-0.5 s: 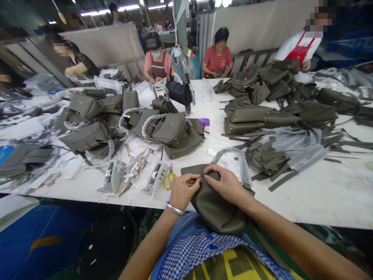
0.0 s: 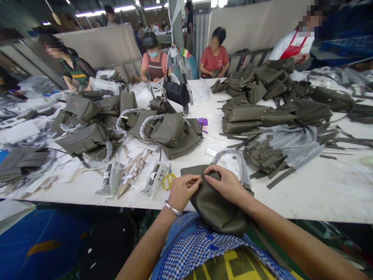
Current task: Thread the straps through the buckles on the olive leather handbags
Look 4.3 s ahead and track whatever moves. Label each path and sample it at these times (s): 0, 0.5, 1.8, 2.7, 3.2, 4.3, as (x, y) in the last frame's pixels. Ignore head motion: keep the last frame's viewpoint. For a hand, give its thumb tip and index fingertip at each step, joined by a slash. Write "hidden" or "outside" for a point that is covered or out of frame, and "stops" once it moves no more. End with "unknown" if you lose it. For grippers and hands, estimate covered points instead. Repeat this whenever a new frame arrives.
olive leather handbag: (218, 201) (219, 201) (219, 202) (224, 203) (222, 202) (226, 184)
left hand: (201, 182)/(202, 178) (201, 182)/(203, 179) (202, 177)/(202, 178) (204, 173)/(205, 173) (193, 172)/(193, 174) (180, 198)/(183, 195)
right hand: (209, 177)/(206, 173) (210, 177)/(207, 174) (212, 176)/(210, 174) (212, 174)/(210, 171) (208, 172)/(206, 170) (216, 162)/(210, 160)

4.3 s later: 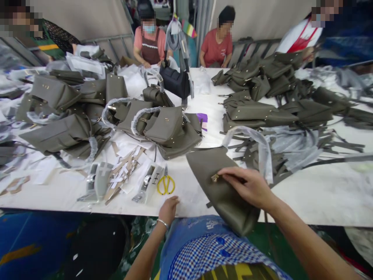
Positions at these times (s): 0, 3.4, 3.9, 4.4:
olive leather handbag: (226, 188) (117, 97) stops
olive leather handbag: (248, 111) hidden hidden (221, 177)
left hand: (178, 204)/(181, 201) (210, 146)/(206, 149) (238, 155)/(231, 139) (225, 187)/(226, 184)

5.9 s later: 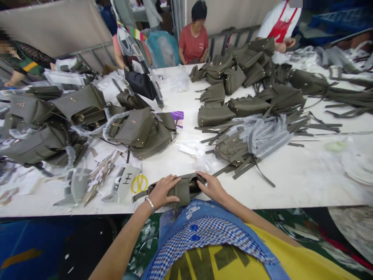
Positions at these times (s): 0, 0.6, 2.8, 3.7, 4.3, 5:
olive strap with plastic sleeve: hidden hidden (192, 160) (169, 167) (165, 165) (189, 170)
left hand: (179, 201)/(180, 179) (177, 179)/(176, 165) (177, 147)/(178, 142) (163, 171)/(164, 178) (135, 163)/(133, 164) (178, 175)/(177, 178)
right hand: (200, 182)/(196, 172) (196, 202)/(198, 198) (210, 180)/(209, 180) (203, 151)/(187, 155) (206, 152)/(195, 156) (217, 158)/(214, 158)

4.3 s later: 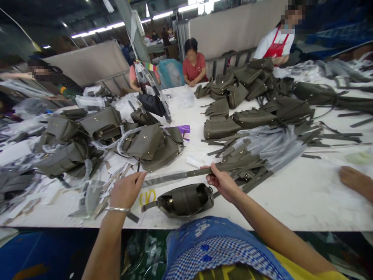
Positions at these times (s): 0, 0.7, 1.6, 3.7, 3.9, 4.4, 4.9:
olive leather handbag: (185, 201) (185, 201) (187, 204) (189, 208) (186, 202) stops
olive strap with plastic sleeve: (174, 177) (197, 182) (166, 191) (168, 196) (166, 193) (172, 195) (175, 196)
left hand: (146, 175)/(144, 176) (186, 187)/(185, 190) (204, 188)/(203, 193) (215, 205)/(212, 197) (217, 208)/(213, 198) (209, 203)/(208, 195) (210, 203)/(207, 197)
right hand: (213, 164)/(202, 168) (224, 171)/(221, 171) (211, 196)/(207, 187) (214, 202)/(210, 204) (214, 202)/(213, 204) (224, 200)/(222, 198) (211, 201)/(209, 200)

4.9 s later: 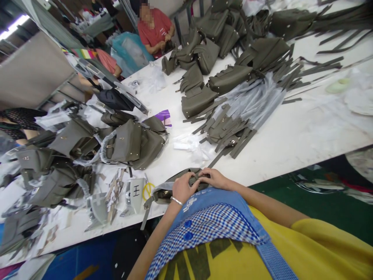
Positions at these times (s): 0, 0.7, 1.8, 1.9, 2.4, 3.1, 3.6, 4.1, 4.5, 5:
olive leather handbag: (181, 185) (180, 185) (182, 185) (182, 184) (177, 193) (171, 196) (171, 196) (171, 196) (177, 192) (163, 203)
olive strap with plastic sleeve: (164, 187) (163, 191) (164, 190) (163, 190) (174, 183) (140, 195) (130, 212) (110, 225) (155, 208) (179, 215)
left hand: (198, 181)/(195, 177) (193, 183)/(190, 179) (194, 184)/(191, 181) (193, 184)/(191, 182) (165, 182)/(169, 180) (142, 191)/(156, 193) (69, 187)/(89, 175) (98, 213)/(104, 193) (144, 213)/(144, 205) (134, 207)/(134, 196)
right hand: (199, 179)/(198, 178) (198, 181)/(197, 181) (197, 183)/(199, 182) (196, 183)/(198, 183) (183, 182)/(180, 175) (138, 166)/(138, 179) (119, 203)/(132, 202) (91, 216)/(106, 214) (132, 194)/(140, 192) (154, 207)/(166, 209)

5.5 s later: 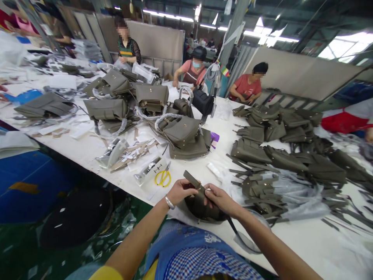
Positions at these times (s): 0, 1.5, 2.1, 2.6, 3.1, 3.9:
olive strap with plastic sleeve: (230, 222) (224, 185) (228, 186) (229, 185) (249, 198) (232, 180)
left hand: (198, 193)/(199, 186) (205, 189)/(205, 182) (204, 186)/(205, 183) (205, 188)/(207, 186) (206, 190)/(207, 186) (193, 194)/(192, 187)
right hand: (205, 190)/(203, 194) (218, 182)/(213, 181) (219, 183)/(214, 182) (220, 183)/(215, 181) (213, 190)/(208, 186) (254, 174)/(253, 175)

